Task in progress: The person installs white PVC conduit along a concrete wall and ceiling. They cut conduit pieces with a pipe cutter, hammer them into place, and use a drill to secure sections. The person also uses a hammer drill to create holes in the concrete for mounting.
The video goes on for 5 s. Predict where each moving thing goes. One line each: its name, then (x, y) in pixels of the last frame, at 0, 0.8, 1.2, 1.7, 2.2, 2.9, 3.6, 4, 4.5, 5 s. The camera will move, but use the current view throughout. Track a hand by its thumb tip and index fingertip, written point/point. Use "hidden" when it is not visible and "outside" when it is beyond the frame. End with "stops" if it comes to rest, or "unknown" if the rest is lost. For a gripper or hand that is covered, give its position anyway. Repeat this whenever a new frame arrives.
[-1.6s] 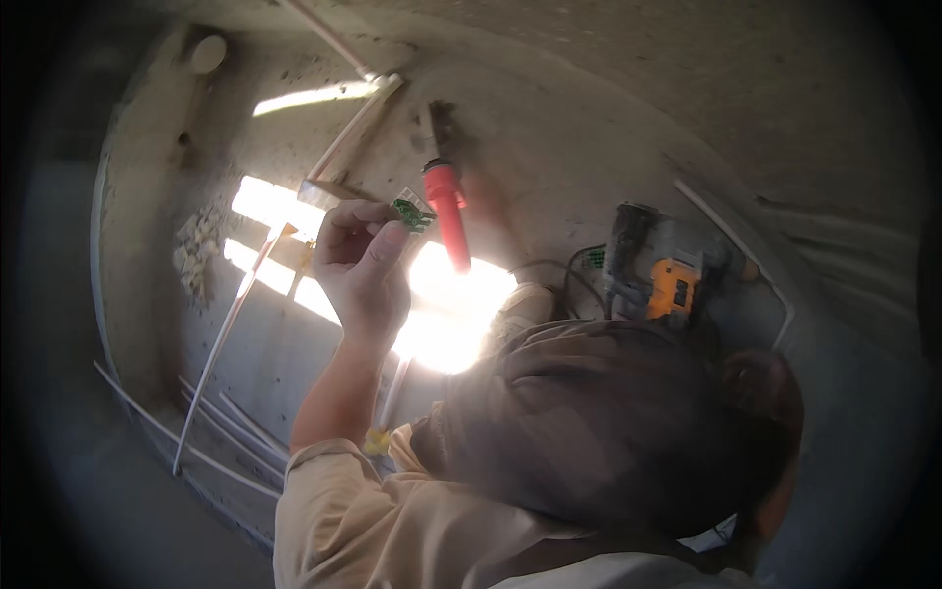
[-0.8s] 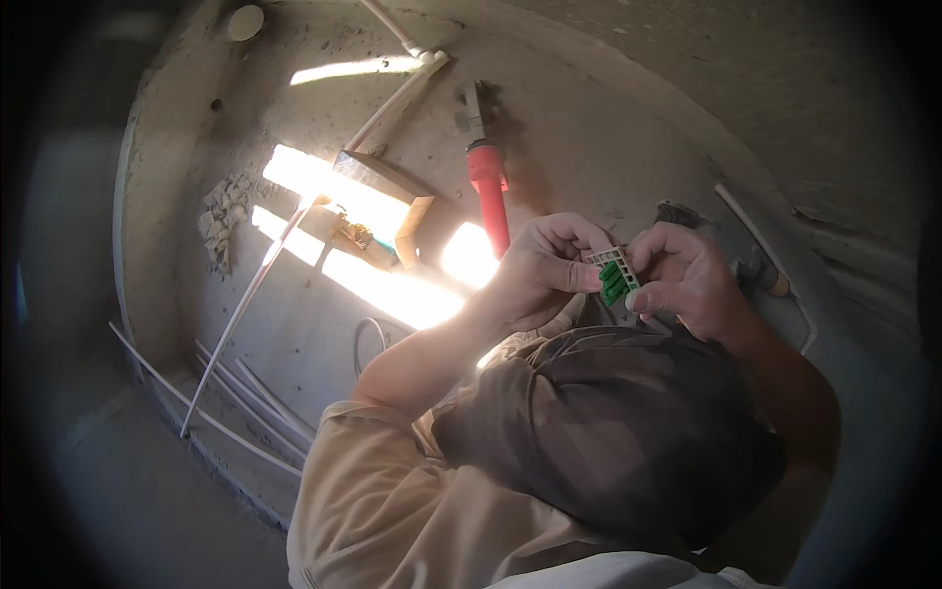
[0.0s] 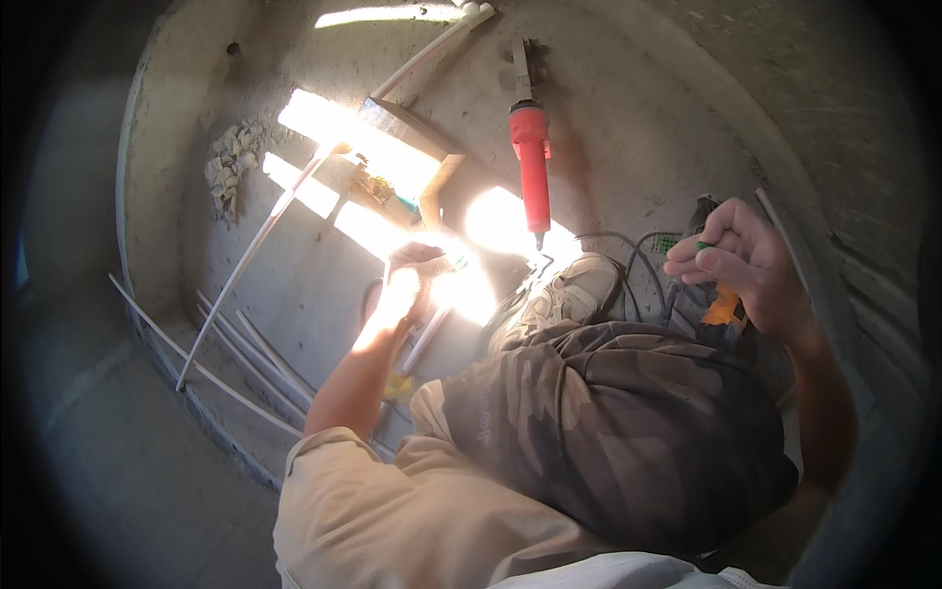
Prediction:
single green wall plug: (704, 247) hidden hidden hidden (825, 374) (832, 383) stops
L-shaped white pipe with elbow: (768, 209) (768, 209) (838, 413) (835, 402) (831, 393) stops
wooden-handled hammer: hidden hidden (680, 402) (680, 402) (677, 411) (798, 392) (805, 388) (809, 386) (808, 379) (810, 387)
left hand: (448, 263)/(450, 249) (356, 166)/(354, 166) (502, 80)/(488, 66) (792, 473)/(794, 468) (820, 361)/(821, 358) (832, 369)/(830, 371) (838, 371)/(834, 367) (840, 351)/(830, 353) (802, 359)/(803, 355) (797, 352)/(796, 348)
right hand: (704, 252)/(706, 244) (762, 399)/(755, 392) (810, 387)/(808, 381) (791, 449)/(794, 442) (660, 433)/(675, 404) (775, 416)/(776, 415) (787, 412)/(782, 413) (796, 412)/(792, 413) (789, 405)/(788, 404) (789, 403)/(783, 404)

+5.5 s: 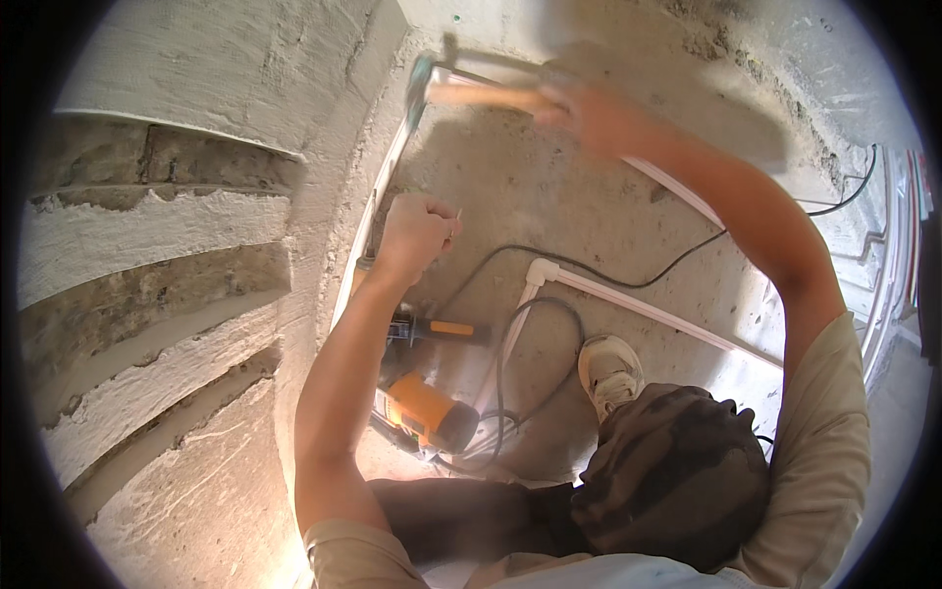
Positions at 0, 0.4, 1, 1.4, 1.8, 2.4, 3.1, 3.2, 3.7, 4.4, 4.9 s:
wooden-handled hammer: (481, 94) (498, 63) (515, 99) (570, 183) (529, 174) (558, 141) (532, 150) (524, 149) (480, 129) (484, 85) (485, 88)
metal pipe hook nail: (458, 216) (463, 201) (470, 180) (496, 157) (478, 106) (450, 37) (448, 31) stops
left hand: (456, 226)/(456, 223) (470, 226)/(469, 223) (468, 187)/(466, 186) (485, 165)/(475, 129) (486, 169)/(453, 129) (440, 50)/(435, 45) (444, 42)/(437, 39) (447, 39)/(437, 37) (458, 30)/(435, 31) (456, 29)/(432, 28) (366, 201)/(357, 193)
right hand: (535, 112)/(541, 97) (543, 98)/(557, 94) (566, 144)/(571, 132) (601, 228)/(605, 226) (565, 216)/(573, 203) (589, 191)/(601, 177) (570, 192)/(584, 178) (563, 188)/(574, 170) (530, 150)/(538, 140) (525, 122)/(531, 120) (527, 125)/(523, 108)

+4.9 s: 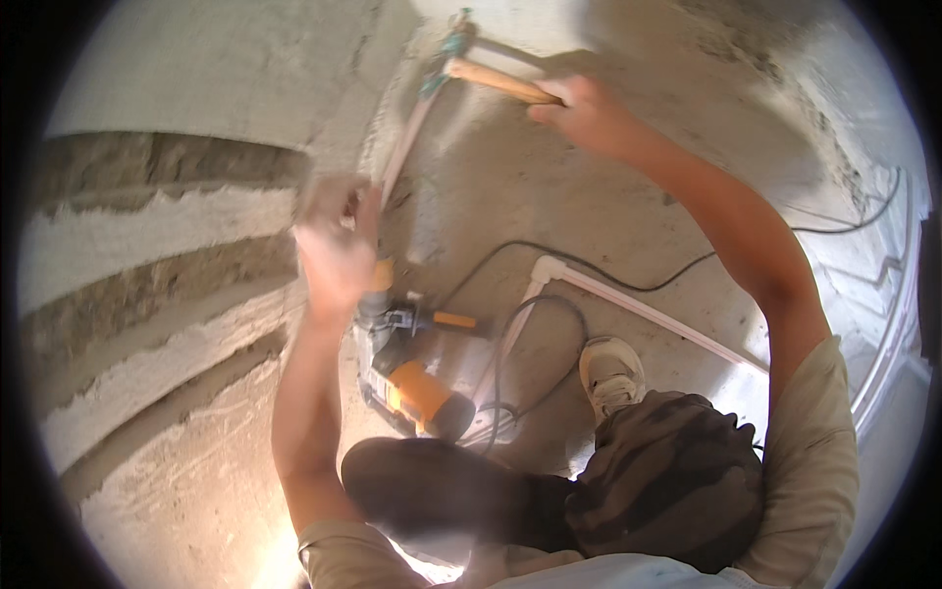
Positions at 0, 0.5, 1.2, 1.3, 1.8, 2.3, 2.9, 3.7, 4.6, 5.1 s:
L-shaped white pipe with elbow: (430, 88) (442, 73) (381, 14) (396, 16) (407, 15) stops
wooden-handled hammer: (497, 81) (573, 232) (573, 232) (573, 232) (556, 228) (543, 182) (481, 87) (471, 99) (502, 68) (474, 103)
left hand: (372, 193)/(363, 186) (353, 313)/(341, 309) (305, 327)/(301, 279) (303, 317)/(304, 265) (310, 307)/(312, 259) stops
right hand: (538, 120)/(536, 103) (634, 168)/(634, 140) (660, 101)/(642, 63) (660, 106)/(641, 64) (585, 237)/(579, 210) (582, 210)/(579, 182) (519, 116)/(517, 85) (523, 135)/(507, 97) (532, 114)/(528, 92) (516, 121)/(512, 84)

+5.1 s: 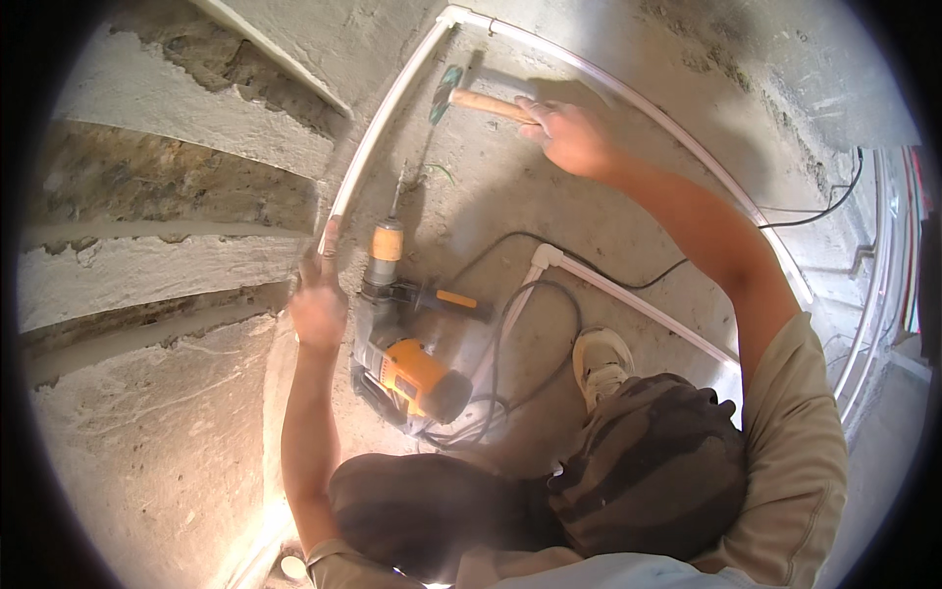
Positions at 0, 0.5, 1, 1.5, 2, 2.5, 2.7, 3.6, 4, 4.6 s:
wooden-handled hammer: (492, 105) (515, 75) (513, 73) (537, 127) (542, 150) stops
left hand: (316, 281)/(329, 225) (312, 281)/(328, 224) (308, 277)/(327, 222) (304, 289)/(311, 238) (303, 309)/(294, 277) (296, 333)/(286, 344) (299, 331)/(293, 335) (278, 307)/(288, 294) (280, 300)/(290, 289) (287, 299)/(295, 293)
right hand: (528, 121)/(526, 91) (539, 104)/(541, 78) (531, 108)/(533, 78) (565, 126)/(573, 107) (702, 126)/(688, 128) (705, 122)/(693, 119) (705, 123)/(693, 120) (714, 140)/(702, 141) (623, 204)/(615, 207) (551, 483)/(557, 479)

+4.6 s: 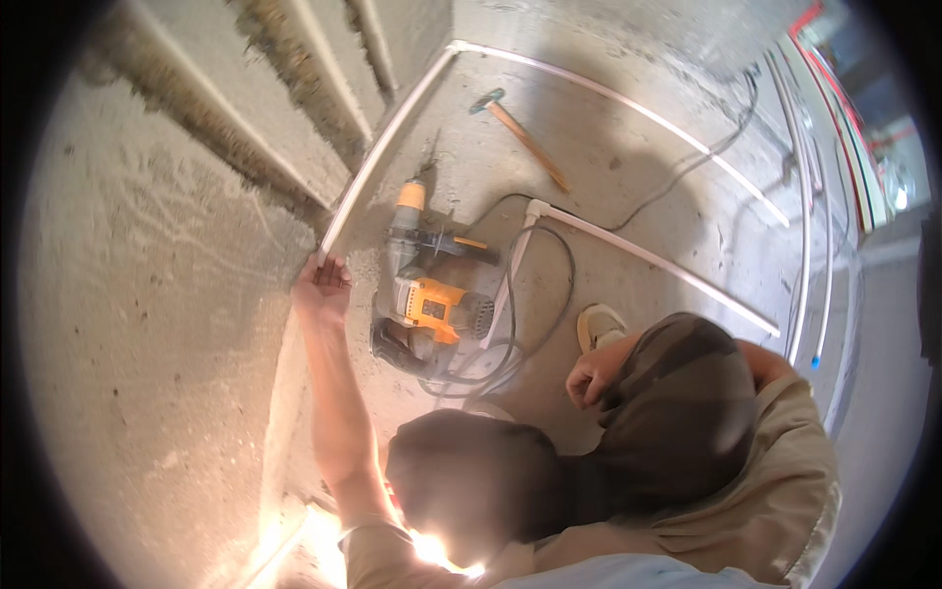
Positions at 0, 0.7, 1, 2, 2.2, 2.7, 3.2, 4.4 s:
orange and grey hammer drill: (421, 292) (421, 292) (421, 292) (420, 305) (415, 298) (541, 301) (559, 302) (559, 302)
left hand: (311, 259)/(320, 253) (294, 276)/(304, 270) (310, 271)/(317, 268) (405, 352)/(386, 360) (410, 355)/(404, 355) (519, 363)/(488, 363) (393, 482)/(389, 484) (377, 543)/(380, 548)
right hand: (584, 401)/(588, 402) (548, 270)/(548, 274) (549, 266)/(544, 267) (447, 265)/(445, 238) (455, 258)/(449, 233) (578, 275)/(580, 251) (669, 197)/(624, 218) (437, 328)/(440, 303)

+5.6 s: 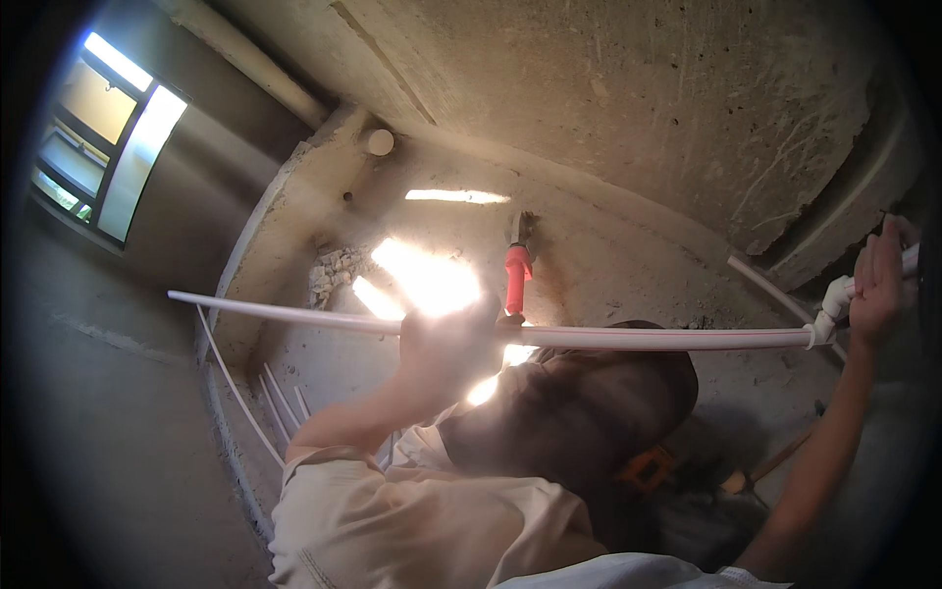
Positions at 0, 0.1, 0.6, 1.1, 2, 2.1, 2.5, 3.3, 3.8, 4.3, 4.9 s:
long white pipe with tee branch: (818, 333) (806, 334) (772, 294) (765, 271) (756, 282) (757, 281) (744, 282) (740, 276) (755, 276) (747, 270) (729, 238)
left hand: (497, 321)/(481, 327) (507, 232)/(498, 237) (549, 163)/(543, 159) (533, 151)/(527, 140) (509, 144)/(510, 149) (508, 145)/(509, 149) (511, 148)/(512, 150) (503, 143)/(506, 145) (631, 235)/(646, 225) (678, 227)/(716, 243) (682, 219)/(714, 248)
right hand: (885, 221)/(879, 215) (880, 256)/(875, 254) (802, 213)/(811, 235) (820, 241)/(821, 258) (792, 236)/(795, 257) (791, 236)/(795, 259) (800, 221)/(803, 243) (819, 214)/(821, 206) (819, 203)/(824, 204) (829, 203)/(833, 200) (754, 504)/(752, 506)

